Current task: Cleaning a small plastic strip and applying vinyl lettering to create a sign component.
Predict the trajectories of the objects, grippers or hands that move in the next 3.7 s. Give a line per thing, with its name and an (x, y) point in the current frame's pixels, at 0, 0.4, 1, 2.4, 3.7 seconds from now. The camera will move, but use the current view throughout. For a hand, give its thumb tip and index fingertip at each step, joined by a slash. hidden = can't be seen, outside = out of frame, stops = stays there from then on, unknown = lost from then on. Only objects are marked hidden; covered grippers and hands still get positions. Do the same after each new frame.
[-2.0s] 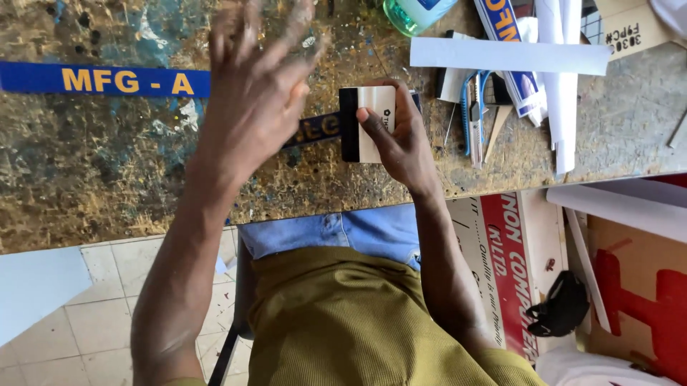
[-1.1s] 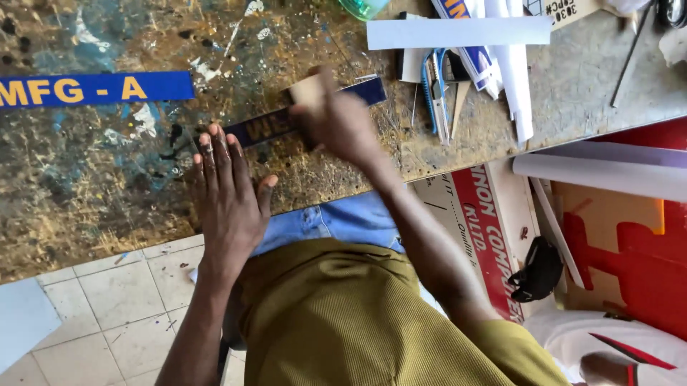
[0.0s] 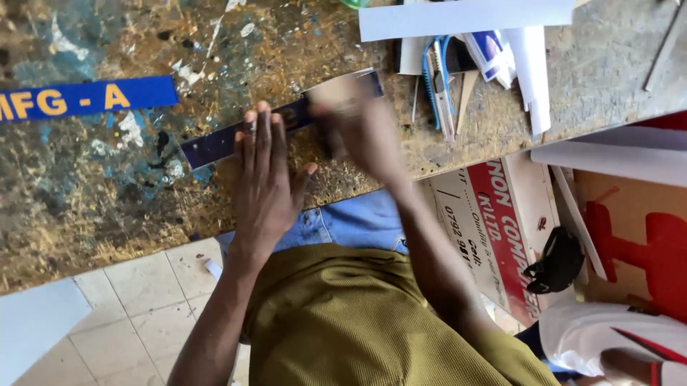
white squeegee with black felt edge: (335, 105) (388, 87) (407, 86) (355, 88) (185, 147)
left hand: (316, 167)/(277, 114) (314, 170)/(271, 117) (317, 148)/(314, 125) (247, 73)/outside (156, 171)/(114, 152)
right hand: (327, 112)/(337, 114) (375, 80)/(414, 37) (411, 75)/(449, 40) (347, 77)/(351, 66) (177, 163)/(181, 120)

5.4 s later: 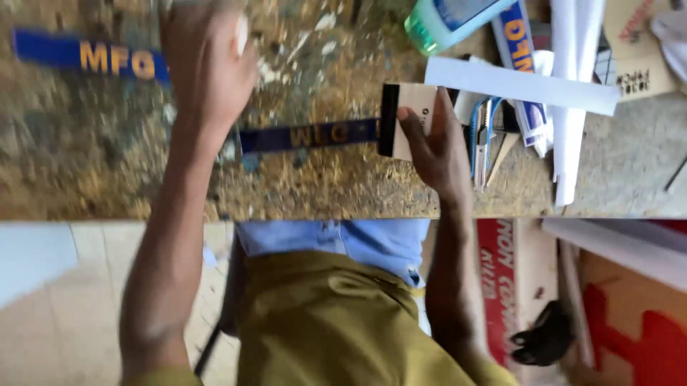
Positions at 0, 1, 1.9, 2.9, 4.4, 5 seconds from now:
white squeegee with black felt edge: (408, 120) (270, 137) (279, 152) (318, 115) (311, 123) (431, 113)
right hand: (404, 106)/(412, 92) (256, 146)/(275, 127) (259, 157)/(268, 116) (327, 124)/(340, 99) (315, 129)/(332, 112) (425, 102)/(461, 71)

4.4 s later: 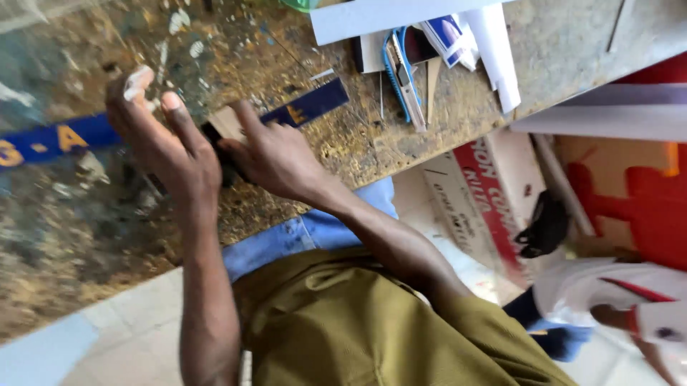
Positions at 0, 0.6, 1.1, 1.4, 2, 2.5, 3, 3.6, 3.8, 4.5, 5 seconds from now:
white squeegee with black felt edge: (227, 133) (343, 82) (273, 115) (262, 115) (289, 119) (376, 123) (389, 106) (327, 43) stops
blue utility knife: (401, 77) (401, 77) (401, 77) (401, 77) (401, 77) (401, 77) (401, 77) (402, 70) (437, 85) (367, 122) (333, 133)
left hand: (162, 95)/(152, 72) (164, 103)/(142, 71) (127, 117)/(129, 76) outside (71, 198)/(59, 180) (279, 128)/(266, 111) (306, 121)/(289, 100) (309, 114)/(301, 97) (311, 119)/(304, 105) (351, 143)/(353, 111) (315, 134)/(344, 114)
right hand: (226, 143)/(240, 116) (327, 75)/(354, 28) (261, 136)/(280, 95) (243, 125)/(257, 111) (271, 135)/(278, 117) (361, 95)/(357, 90) (381, 95)/(393, 72) (391, 93)/(422, 41) (418, 86)/(430, 71) (395, 140)/(391, 131) (354, 156)/(343, 141)

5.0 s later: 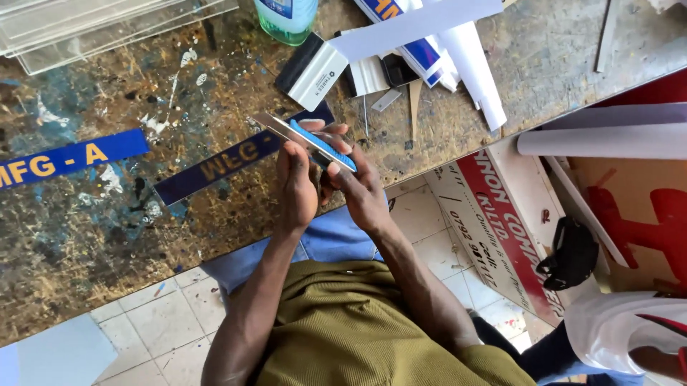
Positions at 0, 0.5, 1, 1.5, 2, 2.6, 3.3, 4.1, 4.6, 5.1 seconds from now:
dark blue MFG - F sign strip: (245, 153) (245, 153) (245, 153) (245, 153) (245, 153) (245, 153) (245, 153) (240, 149) (237, 162) (219, 159)
blue utility knife: (309, 144) (354, 131) (388, 143) (386, 145) (386, 145) (386, 144) (381, 145) (376, 148) (372, 133) (358, 150)
left hand: (289, 143)/(321, 128) (313, 140)/(312, 117) (312, 135)/(310, 126) (318, 135)/(313, 126) (317, 132)/(315, 122) (316, 130)/(312, 116) (314, 131)/(312, 121) (288, 127)/(293, 117) (282, 158)/(288, 151) (282, 182)/(285, 176)
right hand: (332, 165)/(324, 153) (373, 151)/(368, 146) (402, 153)/(402, 156) (402, 153)/(399, 156) (404, 152)/(396, 158) (405, 153)/(396, 159) (399, 151)/(389, 155) (400, 160)/(388, 159) (366, 155)/(362, 149) (326, 173)/(341, 157)

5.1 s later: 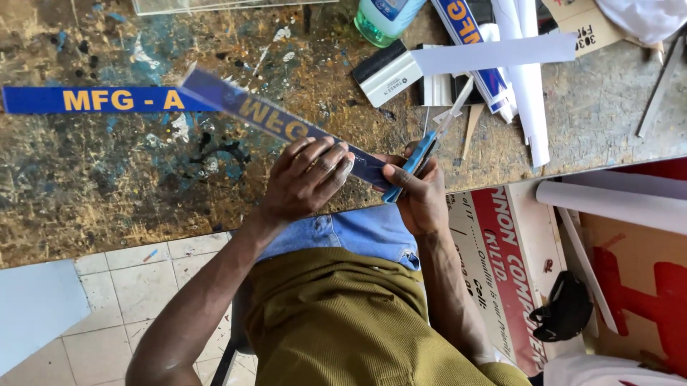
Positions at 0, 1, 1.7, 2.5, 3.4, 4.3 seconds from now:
dark blue MFG - F sign strip: (290, 129) (284, 126) (158, 68) (96, 38) stops
blue utility knife: (422, 150) (423, 149) (299, 57) (267, 1) (394, 101) (399, 120)
left hand: (346, 162)/(351, 158) (204, 106)/(211, 80) (128, 115)/(113, 101) (205, 126)/(197, 111) (329, 145)/(330, 128) (322, 155)/(333, 146)
right hand: (385, 165)/(401, 153) (385, 161)/(407, 146) (255, 87)/(279, 69) (229, 37)/(241, 30) (360, 122)/(368, 117) (371, 134)/(377, 130)

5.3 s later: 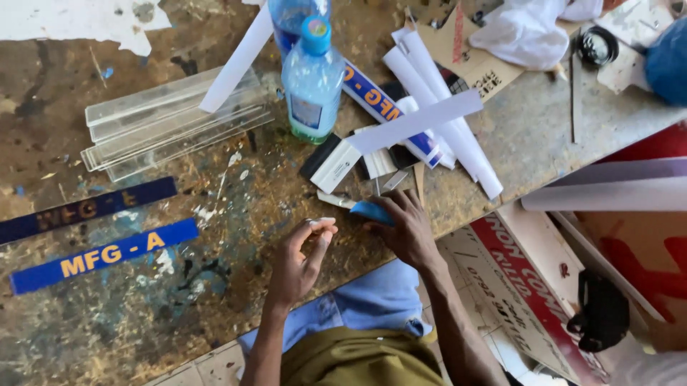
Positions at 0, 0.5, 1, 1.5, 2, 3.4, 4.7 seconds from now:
left hand: (325, 230)/(335, 220) (353, 205)/(362, 197) (335, 212)/(305, 206) (351, 265)/(341, 194) (377, 252)/(378, 201) (153, 146)/(174, 105) (168, 102)/(162, 77)
right hand: (366, 225)/(368, 199) (364, 225)/(368, 194) (304, 242)/(302, 215) (346, 233)/(320, 158) (373, 221)/(366, 145) (162, 134)/(147, 133) (199, 118)/(208, 98)

